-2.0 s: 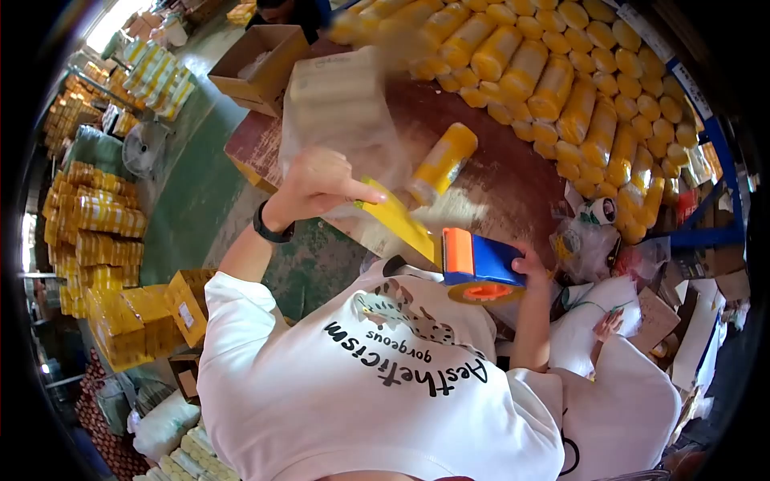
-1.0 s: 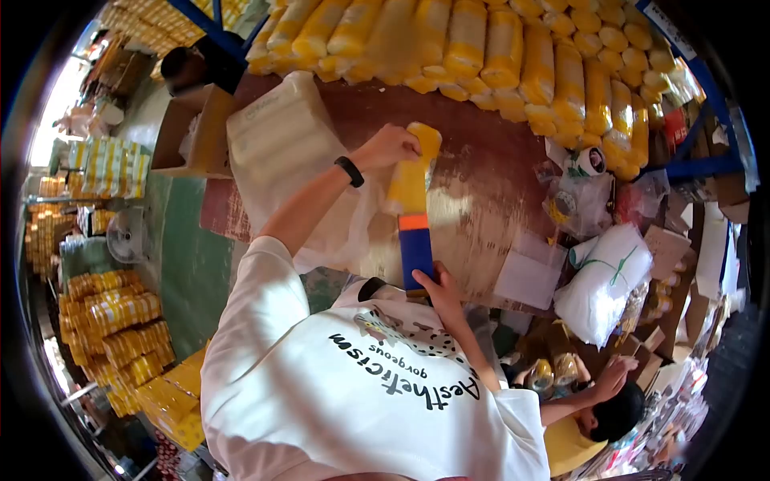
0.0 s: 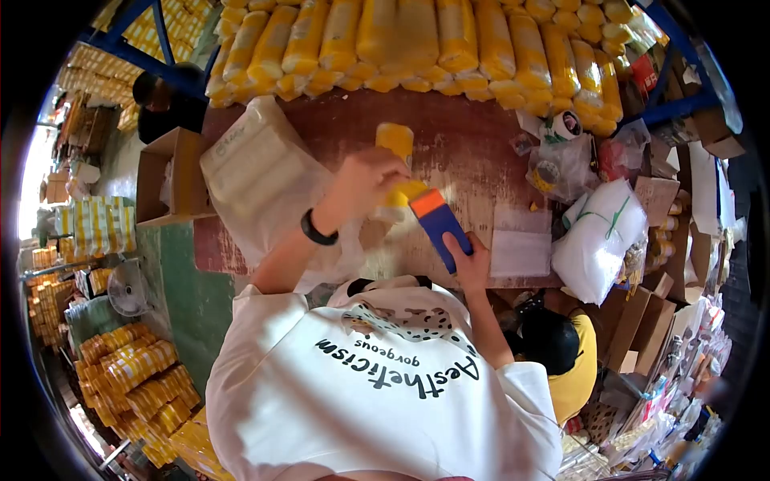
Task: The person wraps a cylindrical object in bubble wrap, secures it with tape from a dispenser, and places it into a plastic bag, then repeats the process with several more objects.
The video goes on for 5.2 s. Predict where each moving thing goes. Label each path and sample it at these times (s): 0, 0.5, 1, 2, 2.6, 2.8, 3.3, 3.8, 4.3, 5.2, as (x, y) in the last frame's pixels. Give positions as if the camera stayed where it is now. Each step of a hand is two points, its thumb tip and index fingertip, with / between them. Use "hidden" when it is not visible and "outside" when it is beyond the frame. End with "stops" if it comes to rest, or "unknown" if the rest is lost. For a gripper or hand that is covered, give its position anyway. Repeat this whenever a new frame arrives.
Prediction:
blue and orange tape dispenser: (442, 226) (426, 195) (421, 172) (394, 171) (473, 203) (467, 218) (471, 231) stops
yellow taped cylinder: (393, 150) (393, 150) (393, 150) (393, 150) (393, 150) (393, 150) (393, 150) (393, 150) (393, 150) (389, 175)
strip of yellow tape: (408, 190) hidden hidden (487, 309) (359, 144) (369, 173) (395, 202) (397, 225) (391, 204) (392, 201)
left hand: (398, 180)/(400, 173) (410, 225)/(419, 224) (382, 161)/(380, 150) (457, 288)/(468, 289) (359, 153)/(345, 119) (369, 177)/(361, 147) (376, 199)/(368, 178) (373, 246)/(372, 245) (381, 226)/(380, 228) (385, 223)/(386, 225)
right hand: (447, 236)/(456, 243) (433, 198)/(437, 214) (432, 181)/(443, 191) (405, 171)/(412, 183) (475, 210)/(490, 217) (462, 230)/(480, 225) (417, 215)/(414, 217) (408, 209)/(418, 207) (393, 180)/(394, 174) (392, 168)/(411, 167)

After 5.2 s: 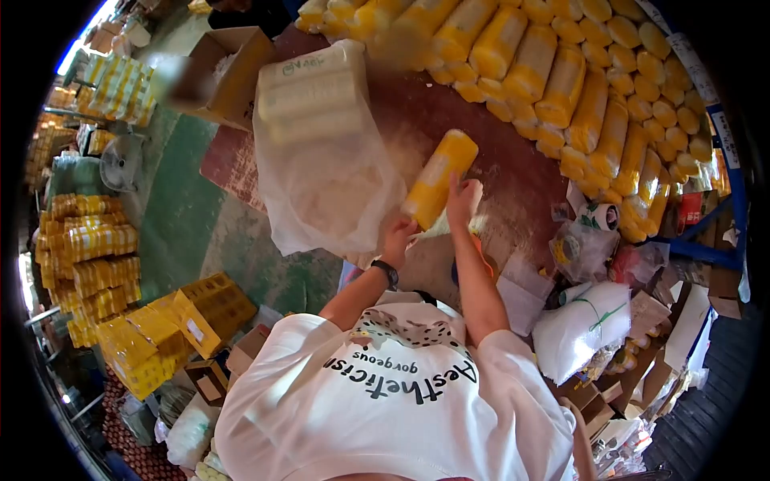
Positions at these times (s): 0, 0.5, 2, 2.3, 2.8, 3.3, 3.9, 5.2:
blue and orange tape dispenser: (479, 259) (463, 264) (400, 245) (395, 248) (387, 244) (392, 250) (465, 241) (443, 198)
yellow taped cylinder: (439, 179) (444, 175) (444, 175) (444, 175) (445, 173) (446, 175) (453, 207) (444, 148)
left hand: (414, 221)/(413, 224) (405, 224)/(409, 217) (456, 174)/(458, 173) (455, 183)/(454, 184) (444, 157)/(461, 142) (417, 192)/(447, 216) (435, 229)/(469, 185) (475, 142)/(477, 117)
right hand: (447, 175)/(461, 183) (476, 226)/(482, 232) (406, 265)/(405, 264) (401, 262)/(400, 261) (396, 258)/(395, 256) (407, 263)/(406, 262) (511, 251)/(497, 254) (449, 206)/(448, 218)

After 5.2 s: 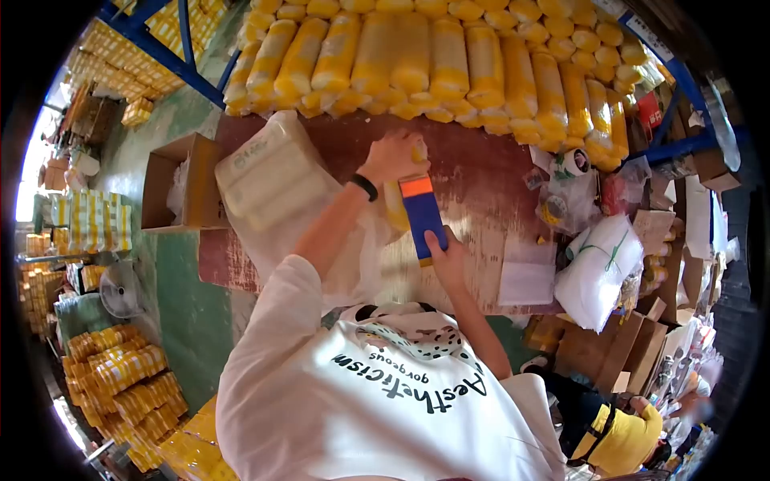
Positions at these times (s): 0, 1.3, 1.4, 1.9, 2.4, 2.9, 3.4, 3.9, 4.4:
blue and orange tape dispenser: (423, 216) (447, 249) (442, 253) (449, 244) (476, 261) (475, 278) (497, 255) (441, 249) (450, 201)
yellow taped cylinder: (403, 178) (402, 196) (401, 194) (396, 185) (394, 185) (406, 197) (401, 195) (224, 31) (245, 63)
left hand: (427, 163)/(419, 138) (400, 150)/(396, 148) (399, 150)/(394, 150) (426, 192)/(423, 191) (426, 228)/(436, 202) (397, 206)/(420, 182) (385, 193)/(398, 190) (219, 42)/(194, 29) (244, 89)/(236, 78)
right hand: (428, 231)/(432, 240) (452, 255)/(464, 265) (446, 258)/(455, 266) (453, 217)/(461, 232) (482, 243)/(487, 260) (489, 267)/(485, 281) (517, 246)/(509, 259) (449, 238)/(456, 252) (442, 205)/(456, 213)

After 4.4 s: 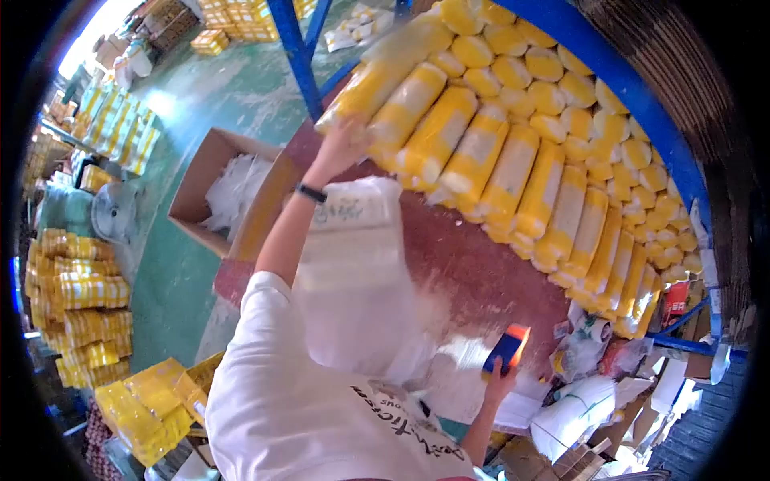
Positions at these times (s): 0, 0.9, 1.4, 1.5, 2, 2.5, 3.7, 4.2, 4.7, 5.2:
large translucent plastic bag: (357, 274) (347, 288) (342, 265) (338, 268) (340, 278) (345, 287) (358, 279) (361, 284) (372, 302) (379, 333)
cream cylindrical roll: hidden hidden hidden hidden hidden hidden (395, 312) (400, 322) (406, 336) (388, 357)
left hand: (369, 139)/(365, 118) (393, 382)/(387, 374) (334, 252)/(330, 239) (334, 252)/(335, 243) (343, 285)/(348, 269) (359, 308)/(357, 288) (392, 345)/(391, 325) (391, 356)/(379, 325) (396, 370)/(391, 340) (384, 388)/(379, 353)
right hand: (500, 358)/(504, 362) (410, 397)/(408, 391) (339, 273)/(334, 256) (332, 259)/(325, 245) (328, 300)/(318, 270) (356, 308)/(349, 286) (420, 319)/(422, 301) (404, 321)/(414, 299) (421, 349)/(426, 328) (397, 409)/(416, 380)

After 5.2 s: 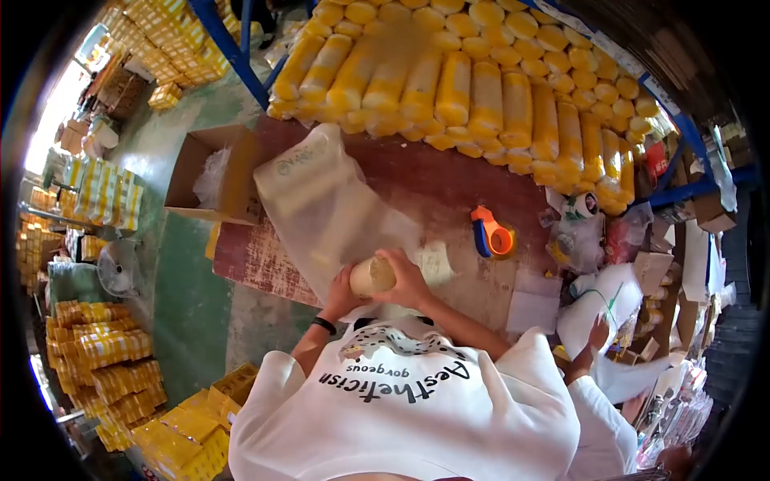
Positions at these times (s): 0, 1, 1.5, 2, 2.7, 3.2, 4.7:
cream cylindrical roll: (374, 277) (556, 305) stops
cream cylindrical roll: hidden (344, 220) (359, 225) (402, 256) (534, 295) (542, 283) (542, 283)
left hand: (372, 300)/(356, 261) (345, 264)/(342, 261) (372, 259)/(352, 245) (368, 259)/(368, 250) (309, 200)/(302, 196) (318, 211)/(314, 207) (392, 292)/(386, 286)
right hand: (376, 295)/(381, 254) (506, 270)/(499, 263) (358, 255)/(367, 236) (411, 252)/(399, 259) (529, 304)/(526, 302) (526, 305)/(545, 310) (521, 276)/(539, 271)

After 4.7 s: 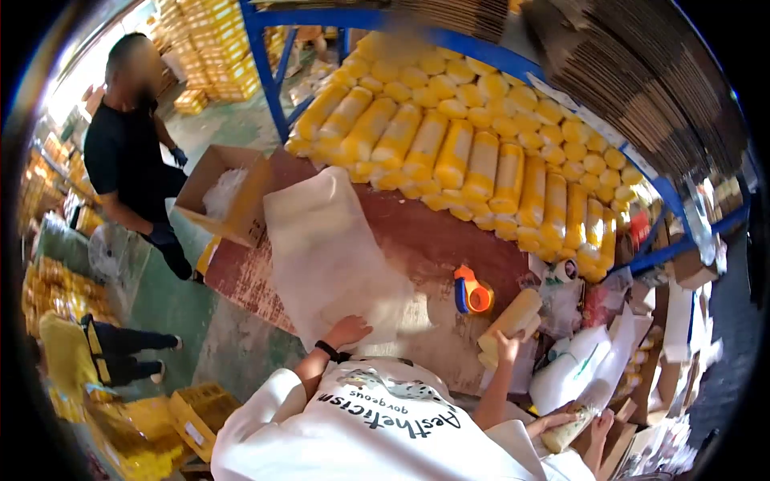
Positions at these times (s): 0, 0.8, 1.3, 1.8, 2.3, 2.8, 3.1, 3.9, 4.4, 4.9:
large translucent plastic bag: (331, 259) (328, 256) (328, 255) (335, 251) (316, 263) (308, 275) (301, 283) (296, 284) (299, 288) (308, 292)
cream cylindrical roll: hidden hidden hidden hidden (375, 306) (391, 271) (391, 267) (387, 265) (409, 266) (527, 342)
left hand: (371, 332)/(366, 327) (297, 196)/(282, 185) (308, 211)/(300, 197) (292, 232)/(299, 238) (292, 212)/(284, 223) (322, 307)/(319, 276) (368, 320)/(374, 304) (386, 312)/(381, 299) (336, 326)/(339, 315) (350, 327)/(357, 319)
right hand: (495, 332)/(513, 329) (345, 316)/(342, 305) (350, 271)/(348, 267) (345, 272)/(347, 265) (363, 287)/(351, 289) (387, 280)/(378, 279) (385, 283)/(376, 281) (385, 280)/(379, 279) (433, 260)/(402, 266) (521, 340)/(538, 347)

